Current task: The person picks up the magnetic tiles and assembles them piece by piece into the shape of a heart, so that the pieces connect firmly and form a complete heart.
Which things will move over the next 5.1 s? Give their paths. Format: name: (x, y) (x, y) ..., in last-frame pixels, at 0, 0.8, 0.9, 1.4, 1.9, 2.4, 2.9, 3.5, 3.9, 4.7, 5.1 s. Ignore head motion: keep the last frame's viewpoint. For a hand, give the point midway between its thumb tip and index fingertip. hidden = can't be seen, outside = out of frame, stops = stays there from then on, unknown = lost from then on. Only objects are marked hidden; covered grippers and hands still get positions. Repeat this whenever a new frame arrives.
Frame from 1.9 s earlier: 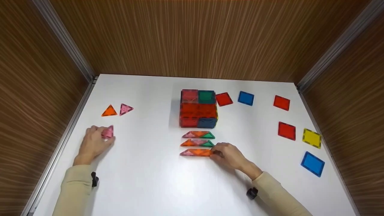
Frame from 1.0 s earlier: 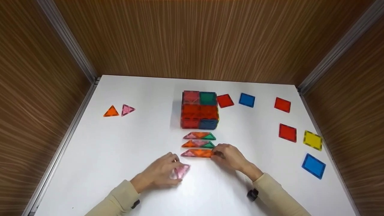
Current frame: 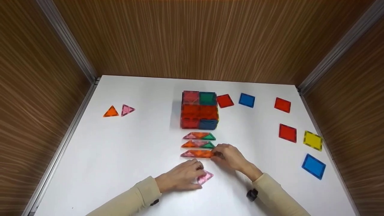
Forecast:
pink triangle tile: (127, 110) (127, 110) (127, 110) (127, 110) (127, 110) (128, 109) (131, 111) (138, 114) (139, 116) (149, 135) (167, 153)
left hand: (207, 180) (213, 177) (212, 176) (173, 147) (134, 116) (134, 111) (135, 111) (144, 114) (146, 114) (155, 133) (174, 155)
right hand: (214, 155) (221, 163) (221, 165) (215, 171) stops

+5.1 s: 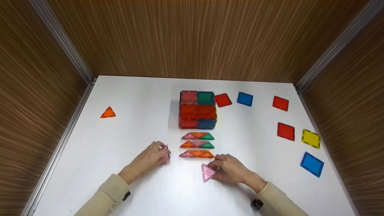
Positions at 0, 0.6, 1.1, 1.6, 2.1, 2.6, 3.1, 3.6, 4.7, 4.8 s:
pink triangle tile: (166, 154) (189, 173) (199, 173) (196, 173) stops
orange triangle tile: (109, 113) (109, 113) (109, 113) (109, 113) (109, 113) (109, 113) (110, 112) (119, 120) (166, 161) (170, 165)
left hand: (173, 156) (195, 177) (202, 174) (191, 163) (144, 125) (119, 118) (121, 115) (127, 123) (173, 165) (176, 169)

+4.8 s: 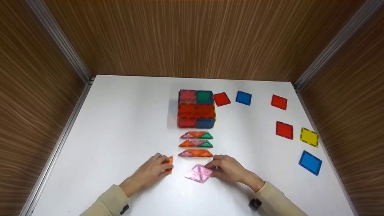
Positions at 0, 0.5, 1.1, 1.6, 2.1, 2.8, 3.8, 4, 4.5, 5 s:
pink triangle tile: (195, 175) (195, 176) (197, 177) (198, 176) (199, 173) (198, 169) (201, 170) stops
orange triangle tile: (169, 164) (185, 170) (189, 173) (189, 172) (190, 170) (187, 169) (192, 169) stops
red square tile: (284, 130) (284, 130) (284, 130) (284, 130) (284, 130) (284, 130) (283, 130) (284, 130) (271, 134) (248, 144)
left hand: (175, 168) (190, 177) (195, 178) (195, 177) (194, 173) (191, 168) (197, 170) stops
right hand: (210, 170) (210, 169) (211, 173) (209, 175) (211, 174) (212, 168) (277, 130) (280, 129) (271, 134) (248, 143)

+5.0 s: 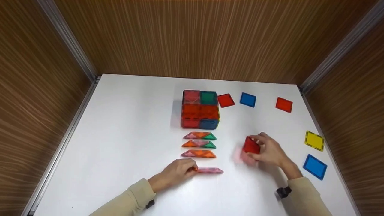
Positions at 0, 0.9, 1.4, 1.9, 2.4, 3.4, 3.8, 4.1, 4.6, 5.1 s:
red square tile: (252, 146) (222, 163) stops
red square tile: (226, 100) (226, 100) (226, 100) (226, 100) (226, 100) (226, 100) (225, 100) (227, 104) (234, 116) (234, 117)
left hand: (200, 170) (201, 170) (197, 162) (193, 152) (198, 153) stops
right hand: (252, 145) (224, 161) (223, 162) (222, 161) (222, 161) (230, 116) (227, 107) (229, 111) (236, 122) (235, 117)

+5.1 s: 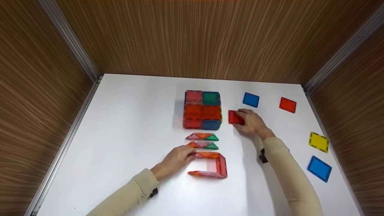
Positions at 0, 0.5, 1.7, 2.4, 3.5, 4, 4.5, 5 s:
red square tile: (236, 118) (237, 130) (209, 163) stops
blue square tile: (319, 169) (319, 169) (319, 169) (319, 169) (318, 167) (317, 168) (284, 160) (243, 153)
left hand: (199, 154) (200, 154) (199, 153) (196, 170) (196, 173) (196, 173) (196, 173) (194, 167)
right hand: (238, 118) (239, 130) (210, 162) (211, 163) (305, 157) (314, 163) (281, 158) (241, 152)

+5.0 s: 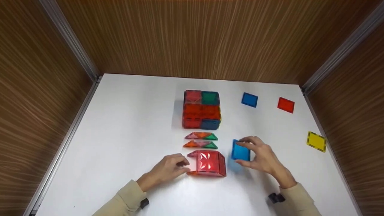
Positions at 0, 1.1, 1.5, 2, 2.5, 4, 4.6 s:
pink triangle tile: (215, 174) (215, 174) (215, 174) (215, 174) (215, 174) (211, 176) (200, 176)
pink triangle tile: (205, 173) (205, 173) (205, 173) (205, 173) (205, 173) (202, 176) (191, 176)
red square tile: (222, 164) (222, 164) (222, 164) (222, 164) (222, 164) (217, 165) (207, 165)
red square tile: (208, 161) (208, 161) (208, 161) (208, 161) (208, 161) (203, 164) (192, 163)
blue square tile: (241, 151) (212, 153) (209, 154) (205, 156) (196, 157) (188, 165) (176, 163)
left hand: (193, 166) (210, 151) (207, 152) (210, 155) (202, 156) (200, 163) (190, 162)
right hand: (239, 151) (211, 154) (215, 153) (212, 155) (215, 155) (217, 164) (207, 164)

